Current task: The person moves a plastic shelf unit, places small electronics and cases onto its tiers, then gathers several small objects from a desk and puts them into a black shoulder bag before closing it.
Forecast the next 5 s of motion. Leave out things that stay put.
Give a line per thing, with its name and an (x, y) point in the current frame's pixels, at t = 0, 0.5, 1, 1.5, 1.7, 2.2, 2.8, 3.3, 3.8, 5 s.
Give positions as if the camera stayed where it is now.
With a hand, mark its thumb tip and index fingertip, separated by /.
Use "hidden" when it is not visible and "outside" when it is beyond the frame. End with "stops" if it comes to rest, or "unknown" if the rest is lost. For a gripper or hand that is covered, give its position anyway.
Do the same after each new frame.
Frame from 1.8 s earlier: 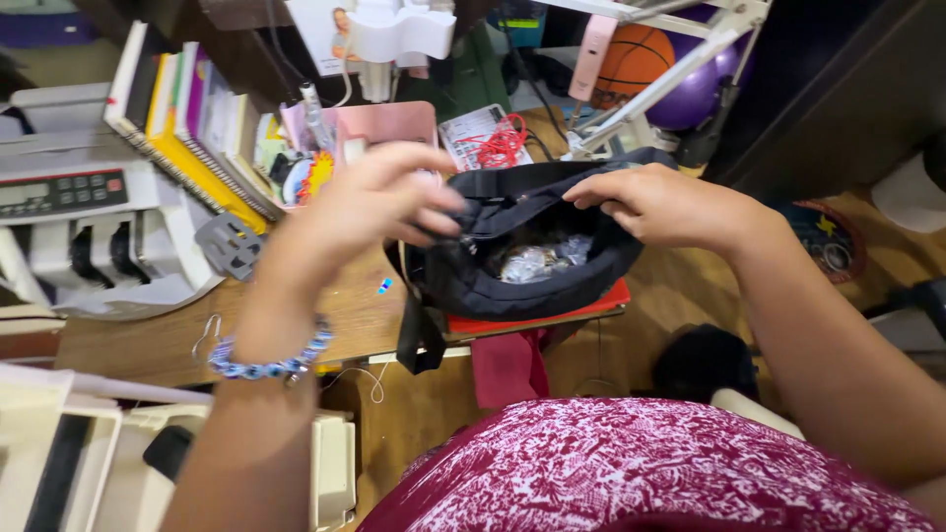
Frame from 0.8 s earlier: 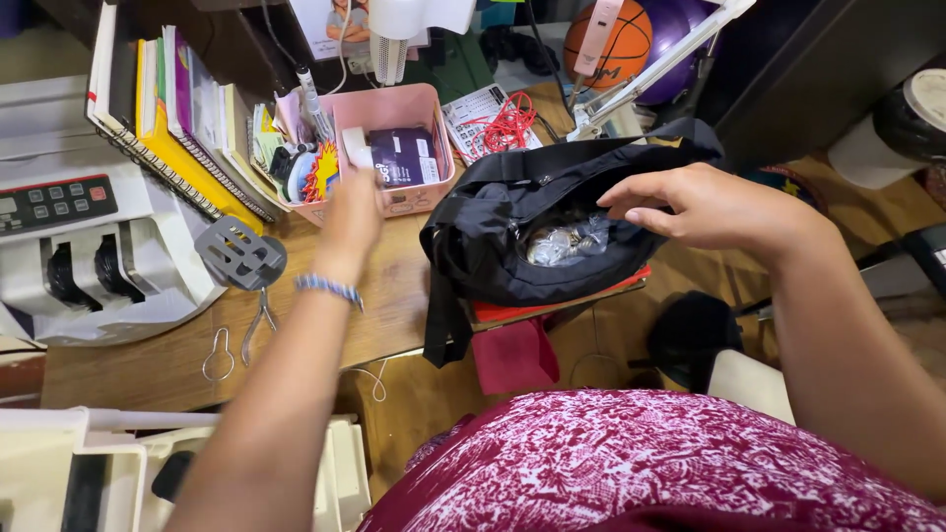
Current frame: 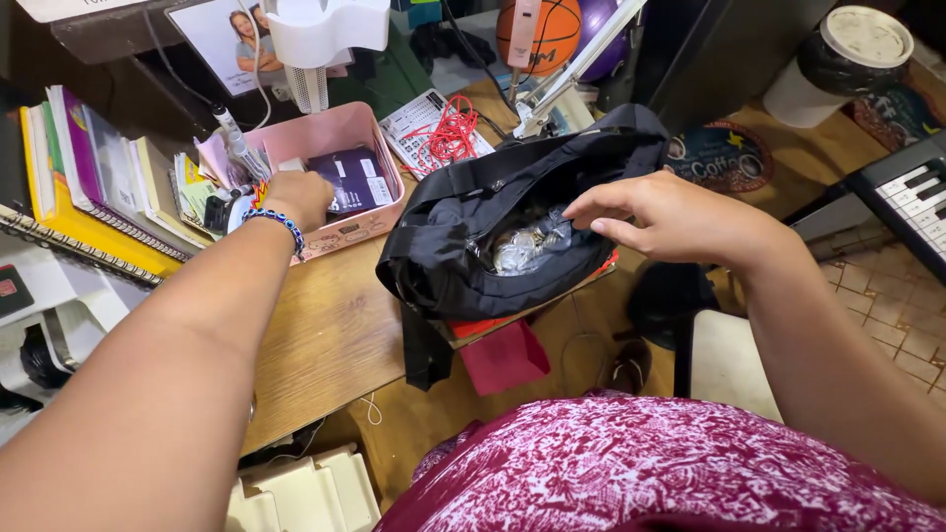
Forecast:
black shoulder bag: (514, 225) (512, 233) (517, 246) (508, 251) (519, 252) (531, 245) (542, 260) (515, 257) (535, 272) (546, 270)
small orange plastic clips: hidden (293, 252) (315, 356) (297, 348) stops
left hand: (315, 206)/(321, 203) (295, 261)/(268, 263) (312, 340)/(300, 339) (240, 295)/(242, 295) (297, 247)/(300, 234) (449, 239)/(409, 218) (431, 246)/(412, 242) (395, 235)/(394, 234) (437, 178)/(430, 147) (300, 9)/outside
right hand: (597, 228)/(566, 210) (585, 222)/(552, 206) (576, 214)/(548, 202) (598, 201)/(568, 189) (587, 200)/(554, 186) (613, 175)/(582, 157) (450, 248)/(456, 243) (579, 218)/(565, 191) (573, 231)/(549, 155) (504, 84)/(503, 105)

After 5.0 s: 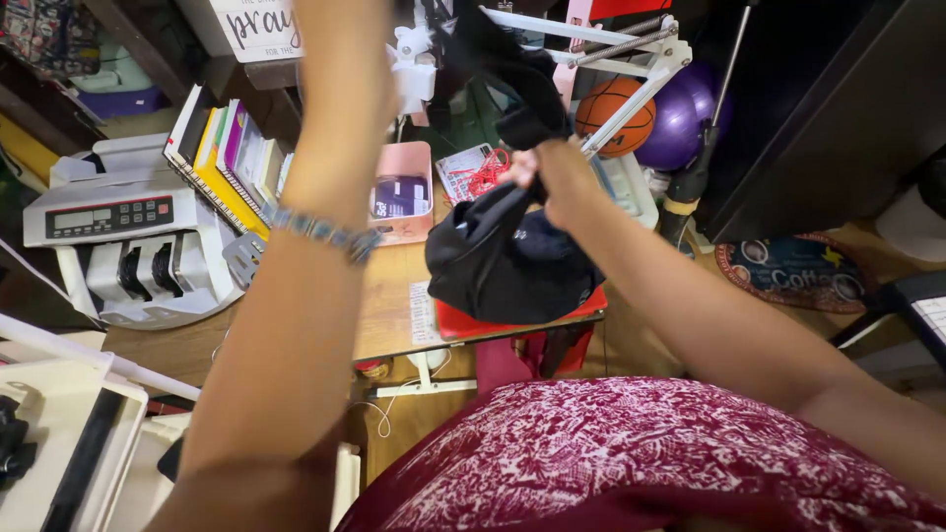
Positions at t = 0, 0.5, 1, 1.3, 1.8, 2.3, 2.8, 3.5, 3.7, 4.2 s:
black shoulder bag: (510, 263) (451, 265) (499, 211) (567, 240) (755, 401) (868, 457) (880, 480) (769, 417) stops
tablet in red case: (517, 318) (517, 318) (517, 318) (517, 318) (517, 318) (517, 318) (517, 318) (544, 276) (527, 277) (518, 276)
left hand: (376, 50)/outside (525, 221)/(518, 203) (555, 141)/(559, 136) (652, 159)/(660, 142) (861, 345)/(870, 342) (747, 389)/(716, 345) (720, 424)/(707, 396) (482, 331)/(468, 312) (455, 298)/(453, 283) (371, 223)/(380, 221)
right hand: (523, 124)/(520, 140) (467, 194)/(445, 119) (616, 265)/(645, 210) (588, 330)/(671, 252) (758, 403)/(769, 399) (876, 449)/(904, 453) (887, 427)/(916, 439) (600, 288)/(598, 283) (591, 294)/(601, 282) (583, 303)/(618, 273)

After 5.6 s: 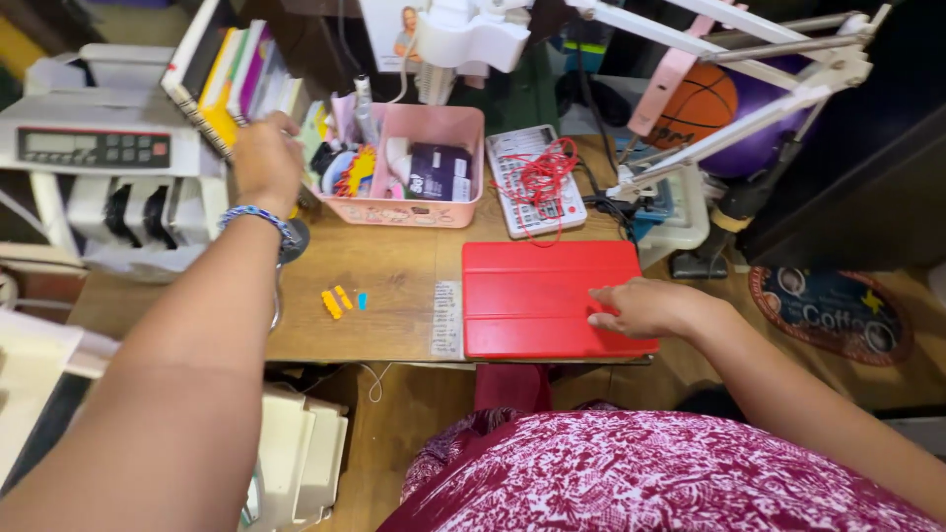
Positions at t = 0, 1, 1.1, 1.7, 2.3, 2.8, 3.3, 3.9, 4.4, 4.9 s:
small white jar: hidden hidden hidden hidden hidden hidden (389, 179) (478, 218) (560, 231) (771, 228)
white round jar lid: hidden hidden hidden hidden hidden hidden (378, 179) (470, 210) (554, 223) (691, 174)
dark purple packet: (438, 173) (438, 173) (438, 173) (417, 179) hidden hidden hidden (436, 190) stops
left hand: (292, 142)/(295, 133) (393, 222)/(412, 209) (395, 220)/(408, 215) (351, 288)/(369, 254) (340, 284)/(355, 257) (294, 326)/(313, 304) (319, 225)/(303, 171) (463, 202)/(457, 188) (547, 210)/(582, 196) (694, 123)/(684, 175)
right hand: (592, 321)/(594, 294) (485, 306)/(488, 280) (491, 288)/(493, 265) (402, 218)/(411, 165) (447, 147)/(432, 128) (395, 192)/(405, 162) (392, 168)/(380, 172) (501, 172)/(466, 230) (564, 187)/(534, 228) (860, 218)/(747, 210)

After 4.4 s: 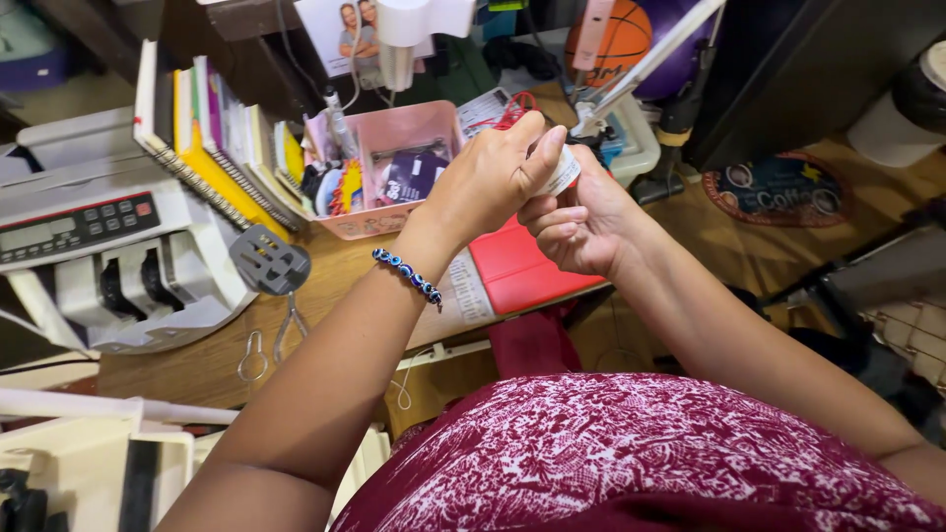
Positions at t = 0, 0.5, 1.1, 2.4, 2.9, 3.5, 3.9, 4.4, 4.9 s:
small orange plastic clips: (343, 306) (343, 306) (343, 306) hidden hidden hidden (296, 306) (320, 293) (348, 278)
small blue plastic piece: hidden (367, 295) (367, 295) (367, 295) (367, 295) (367, 295) (367, 295) (373, 271) (342, 269)
small white jar: (563, 173) (775, 119) (935, 168) (523, 239) (436, 289) (396, 289) (374, 285) (361, 285) (349, 283)
white round jar lid: (556, 167) (684, 87) outside (518, 227) (433, 285) (395, 283) (372, 280) (360, 281) (349, 277)
dark purple packet: (414, 174) (414, 174) (414, 174) (414, 174) (414, 174) (414, 174) (414, 174) (414, 174) (366, 180)
left hand: (551, 154)/(580, 132) (669, 36)/(664, 91) (885, 189)/outside (394, 282)/(386, 275) (368, 295)/(364, 290) (339, 296)/(343, 299) (322, 314)/(322, 299) (344, 278)/(344, 267) (323, 270)/(328, 268)
right hand: (554, 131)/(537, 177) (832, 90)/(730, 108) (938, 107)/(824, 151) (536, 183)/(501, 239) (428, 294)/(440, 278) (412, 304)/(407, 264) (395, 300)/(381, 262) (376, 295)/(363, 263) (357, 197)/(347, 189)

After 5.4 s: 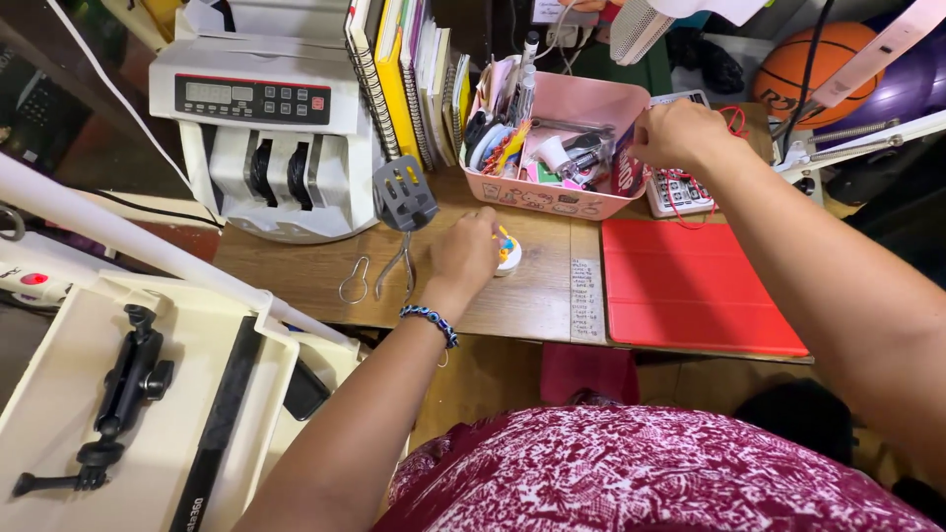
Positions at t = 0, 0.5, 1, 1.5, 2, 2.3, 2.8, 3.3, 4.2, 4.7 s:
dark purple packet: (627, 163) (636, 159) (636, 159) (636, 159) (636, 159) (636, 159) (661, 150) (643, 151) (640, 158) (640, 158)
white bulb socket adapter: (553, 154) (553, 154) (584, 167) (622, 184) (620, 191) (626, 193) (613, 125) (453, 231) (466, 257) (468, 271)
left hand: (498, 237)/(493, 230) (474, 222)/(467, 212) (488, 222)/(489, 214) (531, 222)/(534, 201) (620, 216)/(617, 172) (625, 215)/(629, 178) (613, 165)/(601, 114) (455, 242)/(440, 221) (458, 278)/(453, 239) (455, 296)/(452, 252)
right hand: (636, 159)/(644, 150) (587, 165)/(551, 127) (607, 166)/(612, 146) (622, 187)/(632, 158) (636, 185)/(631, 151) (640, 176)/(636, 137) (649, 173)/(649, 146) (652, 153)/(651, 148) (541, 153)/(534, 142) (559, 140)/(558, 125)

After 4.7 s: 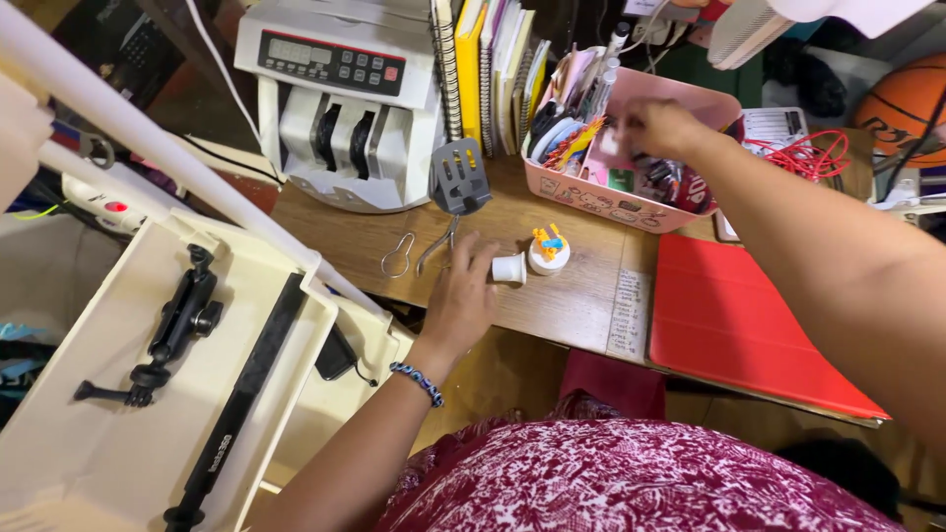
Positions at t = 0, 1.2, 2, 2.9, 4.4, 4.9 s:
white paper strip: hidden (642, 223) (516, 269) (559, 226) (481, 237) (508, 227)
small photo card: hidden hidden hidden (629, 147) (586, 127) hidden
left hand: (491, 290)/(494, 245) (644, 254)/(640, 234) (518, 288)/(526, 290) (561, 236)/(558, 239) (492, 249)/(493, 252) (520, 243)/(520, 242)
right hand: (621, 141)/(622, 126) (651, 203)/(647, 192) (604, 120)/(607, 107) (646, 131)/(649, 118) (607, 96)/(594, 94) (598, 133)/(584, 137)

